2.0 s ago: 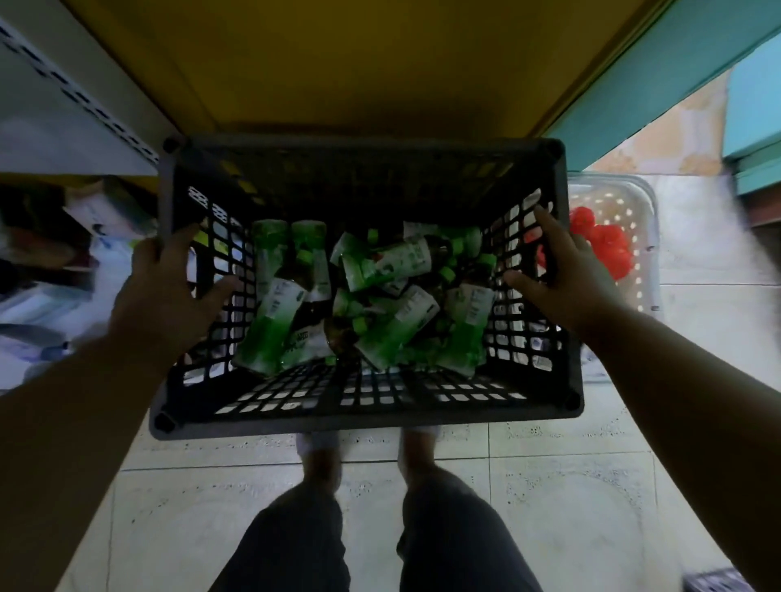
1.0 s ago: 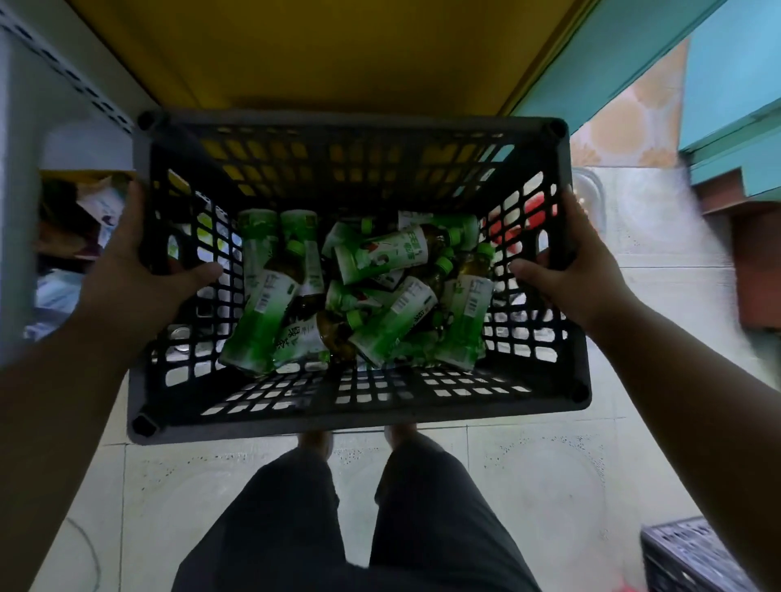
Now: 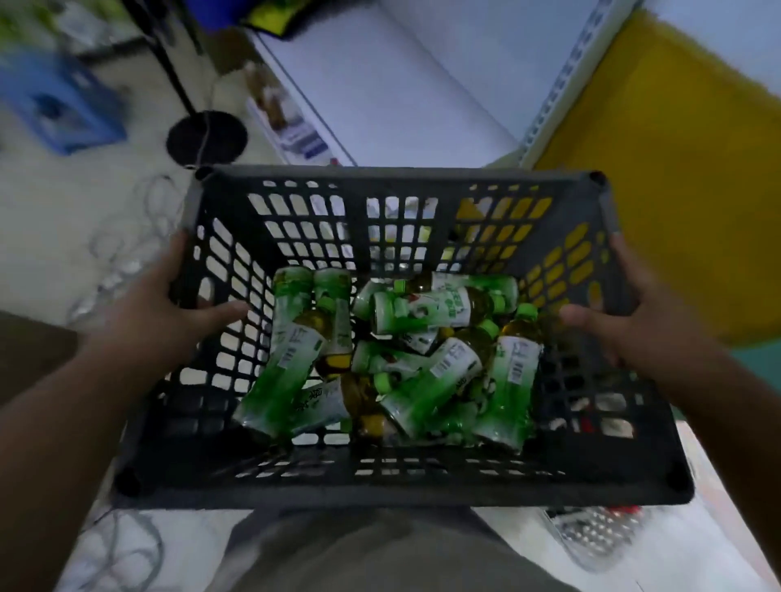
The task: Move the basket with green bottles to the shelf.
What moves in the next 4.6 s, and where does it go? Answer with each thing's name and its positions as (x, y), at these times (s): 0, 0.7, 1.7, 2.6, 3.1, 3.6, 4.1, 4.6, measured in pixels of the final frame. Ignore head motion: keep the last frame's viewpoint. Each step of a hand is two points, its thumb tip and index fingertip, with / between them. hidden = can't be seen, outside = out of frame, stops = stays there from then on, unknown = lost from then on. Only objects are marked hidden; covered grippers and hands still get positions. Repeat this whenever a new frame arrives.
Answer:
black plastic basket: (400, 336) (65, 207) outside outside outside outside outside outside
left hand: (248, 306)/(198, 226) outside outside outside outside outside outside outside
right hand: (558, 309)/(612, 219) (177, 110)/(192, 37) outside outside outside outside outside outside

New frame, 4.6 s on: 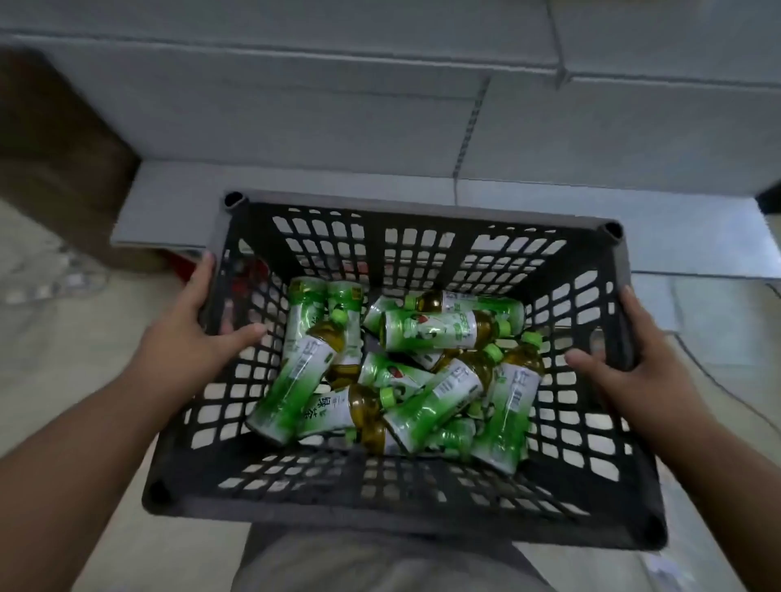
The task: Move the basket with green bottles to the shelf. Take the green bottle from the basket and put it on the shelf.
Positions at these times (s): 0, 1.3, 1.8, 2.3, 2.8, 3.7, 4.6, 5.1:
black plastic basket: (412, 366) (366, 442) (372, 452) stops
green tea bottle: (300, 378) (300, 378) (300, 378) (300, 378) (367, 511) (334, 329) (475, 167) (474, 171)
left hand: (265, 324)/(204, 243) (344, 515)/(306, 541) (356, 527)/(323, 560) (371, 517)/(334, 556) (376, 513)/(334, 554) (472, 406)/(415, 414) (527, 234)/(489, 201) (515, 233)/(480, 207)
right hand: (562, 356)/(621, 280) (356, 380)/(335, 357) (365, 394)/(343, 374) (382, 506)/(372, 491) (354, 508)/(349, 482) (464, 425)/(441, 391) (530, 191)/(542, 172) (510, 200)/(524, 169)

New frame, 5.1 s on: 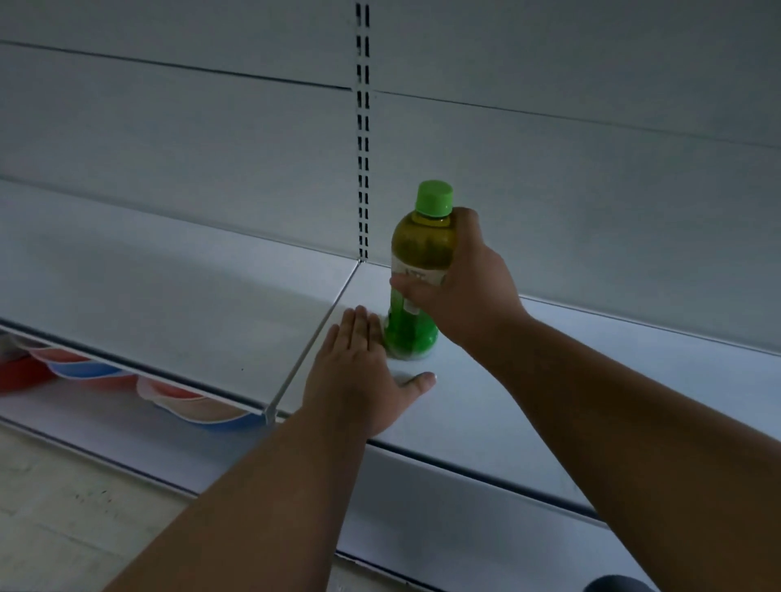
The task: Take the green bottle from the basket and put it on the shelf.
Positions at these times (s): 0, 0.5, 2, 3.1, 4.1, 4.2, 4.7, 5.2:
green tea bottle: (421, 272) (398, 212) hidden hidden hidden hidden hidden (398, 216)
right hand: (393, 278)/(434, 217) (374, 212)/(416, 176) unknown

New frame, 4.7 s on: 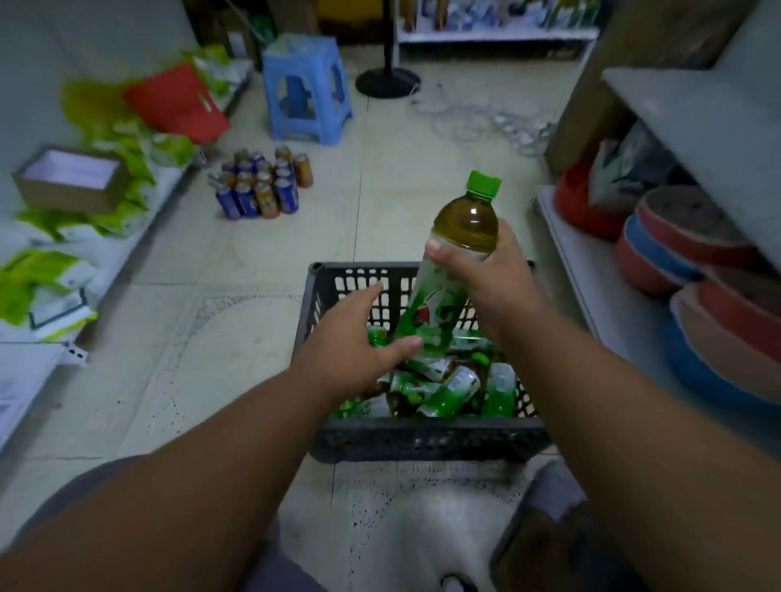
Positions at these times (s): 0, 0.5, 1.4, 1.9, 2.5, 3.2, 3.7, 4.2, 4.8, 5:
green tea bottle: (449, 269) hidden hidden outside outside hidden hidden hidden hidden hidden
left hand: (422, 340)/(380, 274) outside outside outside outside (723, 400)/(726, 298) (378, 403)/(342, 328) (338, 345)/(316, 300) (342, 344)/(307, 297) (340, 348)/(307, 301)
right hand: (424, 244)/(450, 227) outside unknown

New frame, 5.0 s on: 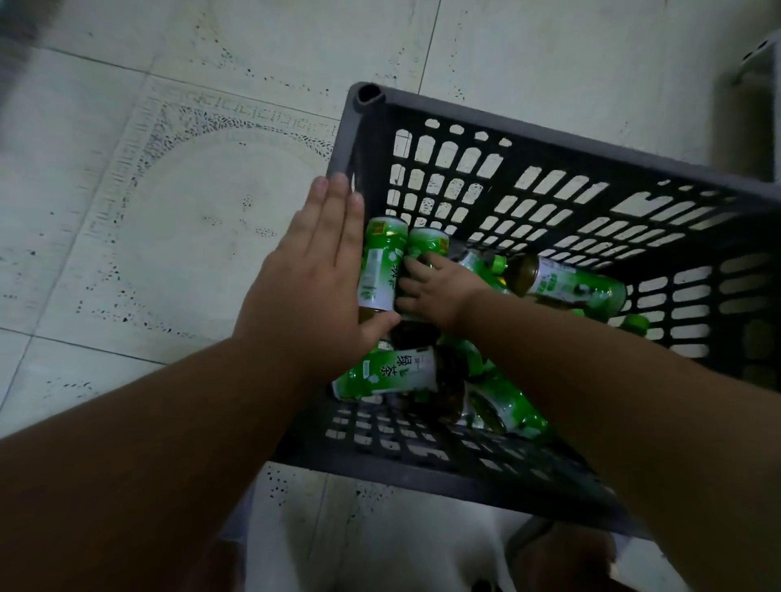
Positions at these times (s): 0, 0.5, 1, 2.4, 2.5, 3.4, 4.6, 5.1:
green tea bottle: (422, 283) (439, 287) (506, 263) hidden hidden hidden hidden hidden
left hand: (396, 304)/(346, 188) (399, 303)/(346, 187) (426, 322)/(351, 178) unknown
right hand: (439, 326)/(397, 299) (434, 307)/(400, 276) (464, 298)/(497, 237) unknown

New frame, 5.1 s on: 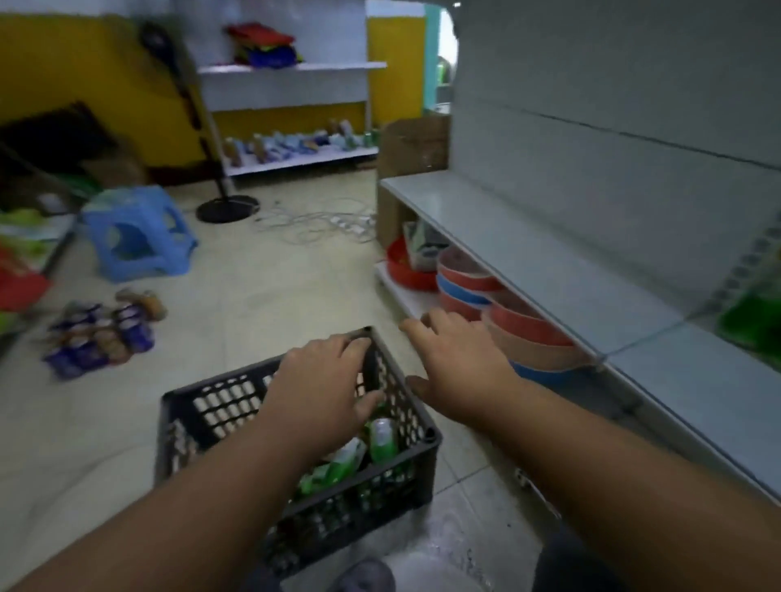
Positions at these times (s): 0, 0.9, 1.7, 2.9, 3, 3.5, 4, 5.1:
green tea bottle: hidden (254, 525) (254, 525) (235, 480) (237, 466) (243, 378) (372, 311) outside
left hand: (388, 387)/(372, 330) (219, 468)/(200, 433) (214, 475)/(172, 438) (212, 464)/(172, 439) (214, 464)/(171, 440) (262, 439)/(208, 396) (399, 386)/(348, 321) outside
right hand: (404, 375)/(401, 327) (243, 458)/(241, 434) (294, 512)/(277, 485) (219, 486)/(226, 459) (220, 470)/(230, 442) (218, 377)/(242, 345) (340, 295)/(376, 266) outside

